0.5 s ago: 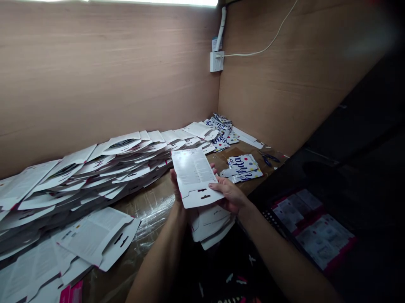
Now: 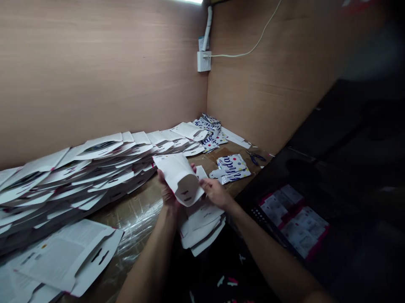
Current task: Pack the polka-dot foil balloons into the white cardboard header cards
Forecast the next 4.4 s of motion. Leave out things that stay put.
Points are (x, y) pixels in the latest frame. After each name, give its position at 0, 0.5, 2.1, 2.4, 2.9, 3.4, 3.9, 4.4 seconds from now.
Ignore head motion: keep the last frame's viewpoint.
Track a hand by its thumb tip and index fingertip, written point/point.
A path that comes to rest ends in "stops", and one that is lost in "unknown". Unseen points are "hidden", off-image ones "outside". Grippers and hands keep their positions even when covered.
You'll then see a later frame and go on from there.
white cardboard header card: (178, 177) (176, 176) (99, 144) stops
white cardboard header card: (201, 212) (201, 212) (201, 212) (198, 190) (202, 166) (176, 179) stops
polka-dot foil balloon: (232, 166) (237, 148) hidden hidden hidden hidden hidden hidden
polka-dot foil balloon: hidden (233, 166) (233, 166) (233, 166) (233, 166) (233, 166) (230, 164) (239, 149)
left hand: (159, 169)/(186, 162) (155, 169)/(181, 161) (155, 168)/(169, 162) (167, 166)/(172, 164) (178, 168)/(175, 165) (156, 172)/(187, 163) (157, 168)/(180, 160) (157, 168)/(181, 161)
right hand: (204, 176)/(204, 182) (241, 146)/(242, 145) (160, 185)/(165, 165) (221, 189)/(224, 189) (216, 172)/(214, 179) (200, 183)/(197, 185) (234, 166)/(243, 161) (248, 155)/(250, 151)

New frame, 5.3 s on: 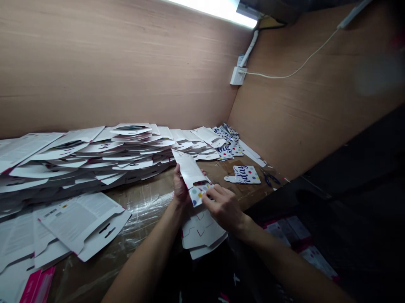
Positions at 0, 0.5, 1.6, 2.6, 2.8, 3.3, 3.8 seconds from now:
white cardboard header card: (190, 173) (200, 164) (123, 127) stops
white cardboard header card: (201, 225) (201, 225) (218, 179) (192, 178) (192, 176) (190, 176) (189, 173)
polka-dot foil balloon: (245, 174) (245, 174) (245, 174) (245, 174) (246, 173) (221, 197) (200, 199)
left hand: (179, 164)/(201, 167) (184, 167)/(205, 165) (193, 165)/(196, 166) (181, 164)/(199, 162) (178, 163)/(198, 161) (174, 165)/(197, 164) (178, 167)/(201, 167)
right hand: (207, 198)/(204, 201) (200, 189)/(200, 186) (239, 186)/(242, 190) (225, 175)/(224, 185) (246, 161)/(251, 163) (231, 198)/(224, 189) (204, 208)/(193, 193)

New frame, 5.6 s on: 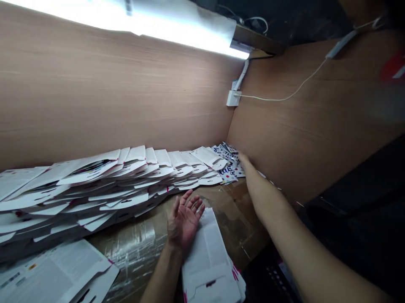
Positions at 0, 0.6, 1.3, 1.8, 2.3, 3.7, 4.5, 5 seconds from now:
white cardboard header card: (206, 257) (206, 257) (206, 257) (206, 257) (203, 243) (210, 217) (190, 207) (195, 210)
bunch of polka-dot foil balloons: (229, 162) (236, 172) (248, 186) (246, 204) stops
polka-dot foil balloon: hidden hidden hidden (248, 200) (248, 200) (248, 200) (248, 197) (232, 228)
left hand: (180, 195)/(190, 191) (181, 196)/(187, 190) (182, 193)/(191, 190) (193, 199)/(198, 195) (205, 206)/(200, 199) (195, 208)/(214, 202) (175, 199)/(204, 194) (173, 201)/(204, 196)

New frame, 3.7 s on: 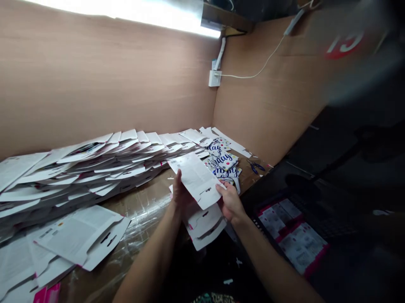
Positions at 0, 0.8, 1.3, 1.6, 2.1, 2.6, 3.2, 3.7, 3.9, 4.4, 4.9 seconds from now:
white cardboard header card: (197, 179) (182, 175) (185, 177) (185, 174) (182, 175) (119, 136) (132, 140) stops
white cardboard header card: (204, 219) (204, 219) (204, 219) (204, 219) (204, 219) (204, 219) (204, 219) (196, 200) (197, 191) (188, 176) (184, 174)
polka-dot foil balloon: (223, 161) (223, 159) (209, 178) (198, 194) hidden hidden hidden hidden hidden hidden hidden
left hand: (181, 168)/(197, 166) (165, 165)/(190, 162) (164, 167)/(190, 163) (169, 167)/(193, 166) (172, 169)/(193, 167) (167, 164)/(176, 164) (180, 166)/(183, 169) (182, 169)/(181, 169) (177, 166)/(175, 166) (167, 168)/(196, 163) (168, 165)/(191, 162)
right hand: (216, 184)/(217, 181) (220, 165)/(223, 171) unknown

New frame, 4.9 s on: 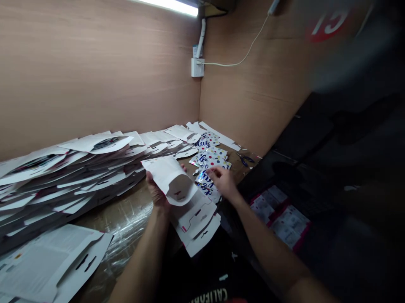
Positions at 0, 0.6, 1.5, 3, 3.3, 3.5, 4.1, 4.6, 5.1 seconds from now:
white cardboard header card: (170, 178) (170, 181) (167, 178) (57, 149) stops
white cardboard header card: (195, 217) (195, 217) (195, 217) (192, 206) (190, 198) (191, 179) (177, 183) (168, 179) (161, 180)
polka-dot foil balloon: (209, 174) (220, 156) (186, 190) hidden hidden hidden hidden hidden hidden
polka-dot foil balloon: hidden hidden (207, 181) (207, 181) (207, 181) (207, 181) (211, 175) (194, 200) (189, 196)
right hand: (206, 173)/(207, 175) (221, 163)/(217, 158) (187, 201)/(182, 188) (212, 208)/(206, 200) (214, 198)/(213, 202) (217, 185)/(214, 191) (214, 175)/(220, 171) (206, 210)/(200, 214) (198, 206)/(196, 210)

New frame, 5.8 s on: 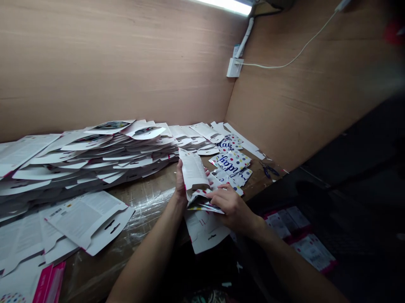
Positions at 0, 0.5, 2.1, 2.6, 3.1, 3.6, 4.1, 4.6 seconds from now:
white cardboard header card: (193, 172) (187, 170) hidden (191, 172) (191, 168) (139, 122) (127, 116) (127, 116)
white cardboard header card: (206, 227) (206, 227) (206, 227) (206, 227) (206, 227) (206, 227) (210, 190) (210, 174)
polka-dot foil balloon: (206, 200) (212, 191) (194, 193) hidden hidden hidden hidden hidden
left hand: (181, 160)/(202, 163) (172, 162)/(193, 158) unknown
right hand: (212, 207)/(209, 209) (216, 204)/(207, 193) (196, 199)/(187, 193) (195, 195)/(190, 194) (188, 194)/(195, 196) (158, 144)/(159, 136) (229, 194)/(226, 186) (231, 180)/(229, 183)

